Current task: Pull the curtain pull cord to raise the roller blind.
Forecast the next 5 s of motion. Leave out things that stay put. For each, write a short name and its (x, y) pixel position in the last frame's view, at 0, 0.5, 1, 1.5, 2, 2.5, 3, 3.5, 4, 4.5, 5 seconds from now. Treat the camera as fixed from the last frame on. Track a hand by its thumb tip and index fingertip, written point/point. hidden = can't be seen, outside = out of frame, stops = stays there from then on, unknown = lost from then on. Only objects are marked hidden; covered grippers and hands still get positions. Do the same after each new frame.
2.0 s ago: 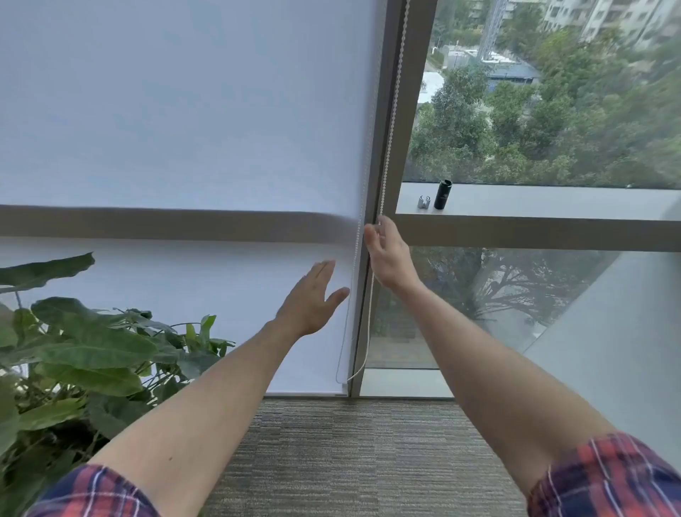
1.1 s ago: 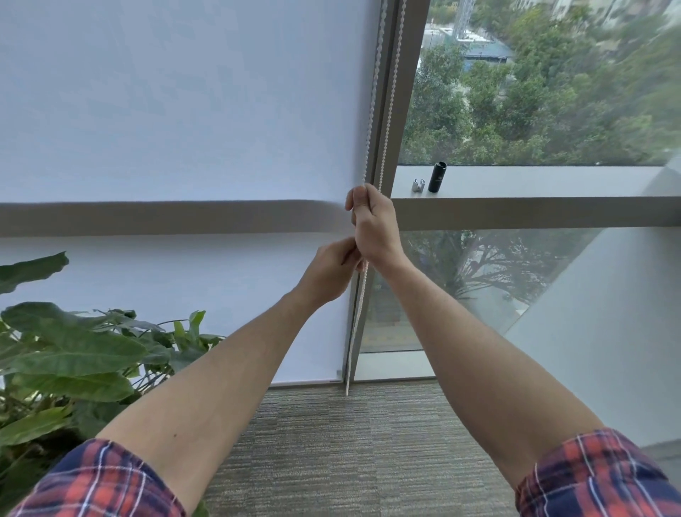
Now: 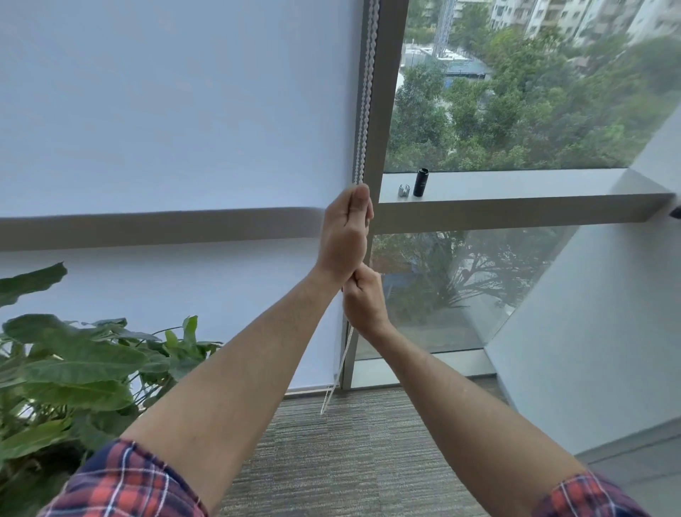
white beaded pull cord: (360, 176) (352, 192) (353, 237) (359, 183) (360, 219) (369, 161) (362, 236) (361, 185) (377, 187) (357, 185) (374, 124)
wide white roller blind: (176, 171) (169, 163) (163, 176) (175, 166) (177, 170) (173, 164) (168, 162) (175, 152) (170, 142) (166, 148) (158, 137)
left hand: (361, 184)/(367, 215) (351, 203)/(366, 223) (350, 253)/(355, 275) (313, 177)/(342, 195) (358, 131)/(369, 169) (366, 173)/(379, 204) (360, 247)/(373, 276) (340, 107)/(377, 122) (361, 107)/(375, 144) (351, 208)/(363, 235) (334, 219)/(363, 242)
right hand: (348, 273)/(347, 285) (368, 189)/(344, 197) (359, 152)/(345, 185) (355, 195)/(344, 218) (347, 231)/(340, 259) (397, 83)/(347, 99) (371, 124)/(356, 160) (356, 199)/(345, 228) (365, 199)/(350, 233) (379, 60)/(328, 89) (375, 132)/(362, 181)

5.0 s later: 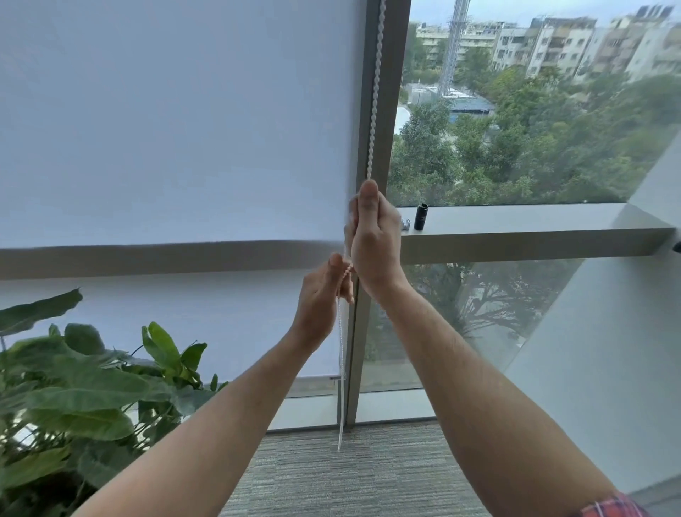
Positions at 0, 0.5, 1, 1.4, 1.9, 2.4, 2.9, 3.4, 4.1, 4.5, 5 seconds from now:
white beaded pull cord: (369, 171) (358, 224) (358, 189) (354, 224) (355, 253) (360, 224) (359, 187) (347, 254) (360, 237) (351, 246) (350, 212)
wide white roller blind: (176, 187) (181, 186) (187, 172) (187, 175) (183, 176) (178, 171) (187, 158) (182, 149) (187, 150) (187, 142) (183, 133)
left hand: (333, 254)/(360, 276) (359, 113)/(394, 128) (353, 197)/(367, 228) (352, 250)/(362, 278) (356, 261)/(375, 291) (317, 163)/(348, 182) (353, 198)/(369, 229) (347, 287)/(358, 311) (340, 315)/(358, 326) (334, 208)/(364, 214) (344, 217)/(356, 247)
right hand: (369, 179)/(358, 221) (355, 233)/(348, 269) (361, 287)/(337, 314) (376, 177)/(342, 191) (371, 158)/(358, 191) (359, 239)/(351, 266) (348, 297)/(342, 322) (377, 230)/(342, 242) (356, 258)/(350, 291) (343, 294)/(339, 322) (352, 308)/(325, 324)

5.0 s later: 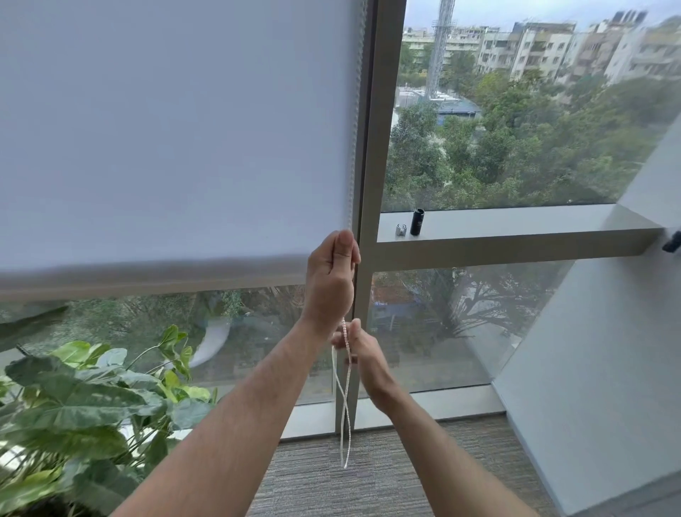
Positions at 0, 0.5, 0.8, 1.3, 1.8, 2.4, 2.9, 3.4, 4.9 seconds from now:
white beaded pull cord: (350, 222) (351, 262) (363, 181) (353, 235) (356, 182) (354, 243) (364, 180) (367, 104) (358, 113)
wide white roller blind: (176, 144) (171, 133) (166, 123) (156, 93) (157, 75) (144, 26) outside outside outside
left hand: (344, 227)/(357, 258) (349, 278)/(358, 306) (352, 292)/(362, 317) (315, 225)/(345, 232) (351, 191)/(365, 221) (351, 286)/(362, 308) (325, 242)/(354, 242) (365, 120)/(387, 144) outside
right hand: (352, 318)/(325, 335) (363, 163)/(328, 187) (365, 188)/(348, 231) (348, 264)/(336, 296) (340, 306)/(334, 335) (364, 132)/(328, 148) (359, 198)/(342, 224) (347, 247)/(336, 276) (347, 157)/(333, 199)

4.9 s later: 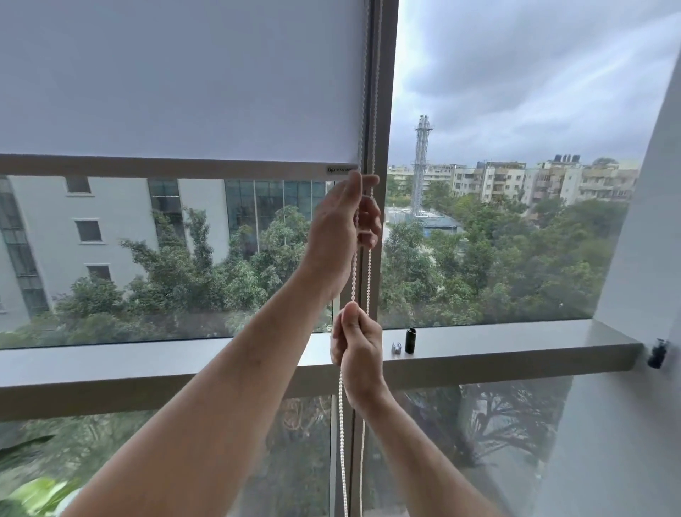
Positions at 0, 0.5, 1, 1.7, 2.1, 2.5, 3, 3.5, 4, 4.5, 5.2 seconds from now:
white beaded pull cord: (354, 272) (352, 198) (366, 121) (368, 168) (359, 47) (360, 133) (380, 40) (363, 131) (384, 51) (380, 71) outside
wide white roller blind: (179, 88) (155, 24) outside outside outside outside outside outside outside outside hidden
left hand: (354, 177)/(380, 189) (351, 213)/(373, 234) (351, 286)/(365, 308) (354, 83)/(383, 105) (351, 61)/(382, 95) (354, 183)/(379, 209) (337, 194)/(370, 224) outside/(402, 10) (379, 117)/(403, 147) (379, 129)/(399, 163) outside
right hand: (346, 302)/(335, 337) (386, 245)/(345, 259) (367, 131)/(342, 156) (359, 221)/(346, 250) (379, 187)/(336, 218) (394, 13)/(338, 43) (375, 65)/(351, 90) (354, 179)/(338, 208) (404, 60)/(340, 117) outside (384, 5)/(358, 35)

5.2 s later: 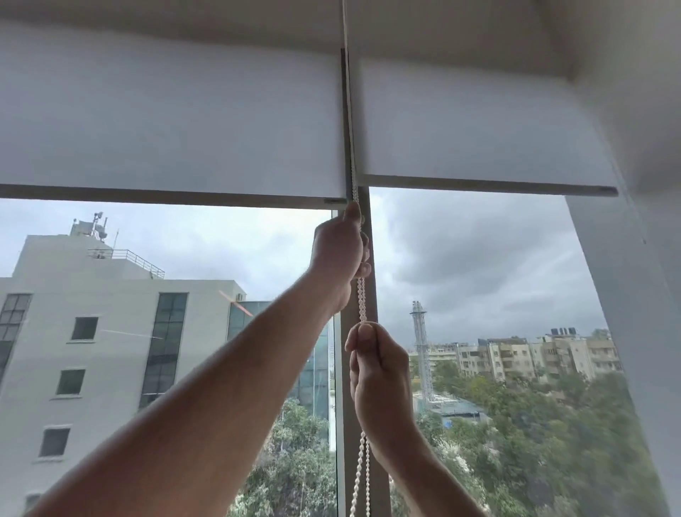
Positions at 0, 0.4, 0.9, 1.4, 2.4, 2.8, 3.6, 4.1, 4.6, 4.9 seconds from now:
white beaded pull cord: (362, 293) (363, 305) (356, 282) (343, 200) (347, 225) (349, 231) (353, 235) (360, 248) (347, 209) (356, 209)
wide white roller blind: (172, 107) (167, 90) (144, 57) (126, 33) outside outside outside outside outside outside
left hand: (353, 210)/(371, 226) (350, 207)/(380, 217) (353, 299)/(380, 313) (310, 170)/(332, 191) (347, 253)/(369, 282) (312, 219)/(339, 269) (336, 139)/(352, 180) (350, 248)/(360, 289) (316, 224)/(347, 255) (351, 187)/(367, 208)
right hand: (360, 330)/(343, 356) (397, 261)/(357, 277) (355, 198)/(333, 201) (343, 217)/(318, 237) (358, 152)/(333, 166) (354, 170)/(332, 150) (377, 202)/(341, 239) (354, 177)/(331, 173) (345, 231)/(327, 245) (353, 238)/(337, 268)

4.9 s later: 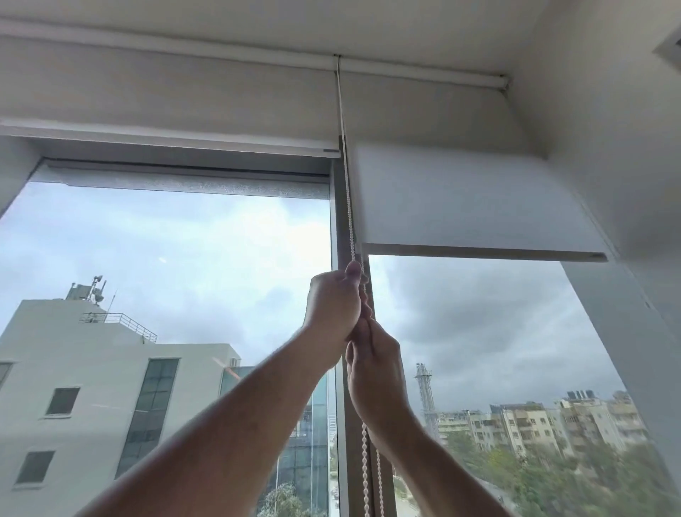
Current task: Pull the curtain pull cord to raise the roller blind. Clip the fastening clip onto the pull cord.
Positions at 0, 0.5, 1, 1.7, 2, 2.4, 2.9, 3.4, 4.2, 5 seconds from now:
white beaded pull cord: (360, 288) (344, 277) (346, 318) (354, 348) (352, 437) outside outside outside outside outside
wide white roller blind: (170, 94) (162, 96) (139, 87) (198, 143) hidden hidden hidden hidden hidden hidden
left hand: (353, 265)/(370, 285) (338, 285)/(361, 301) (339, 326)/(361, 349) (353, 438)/(366, 469) outside outside outside outside outside outside
right hand: (357, 317)/(343, 351) (388, 268)/(347, 301) (348, 283)/(327, 267) (351, 369)/(334, 369) (355, 441)/(344, 441) outside outside outside outside outside

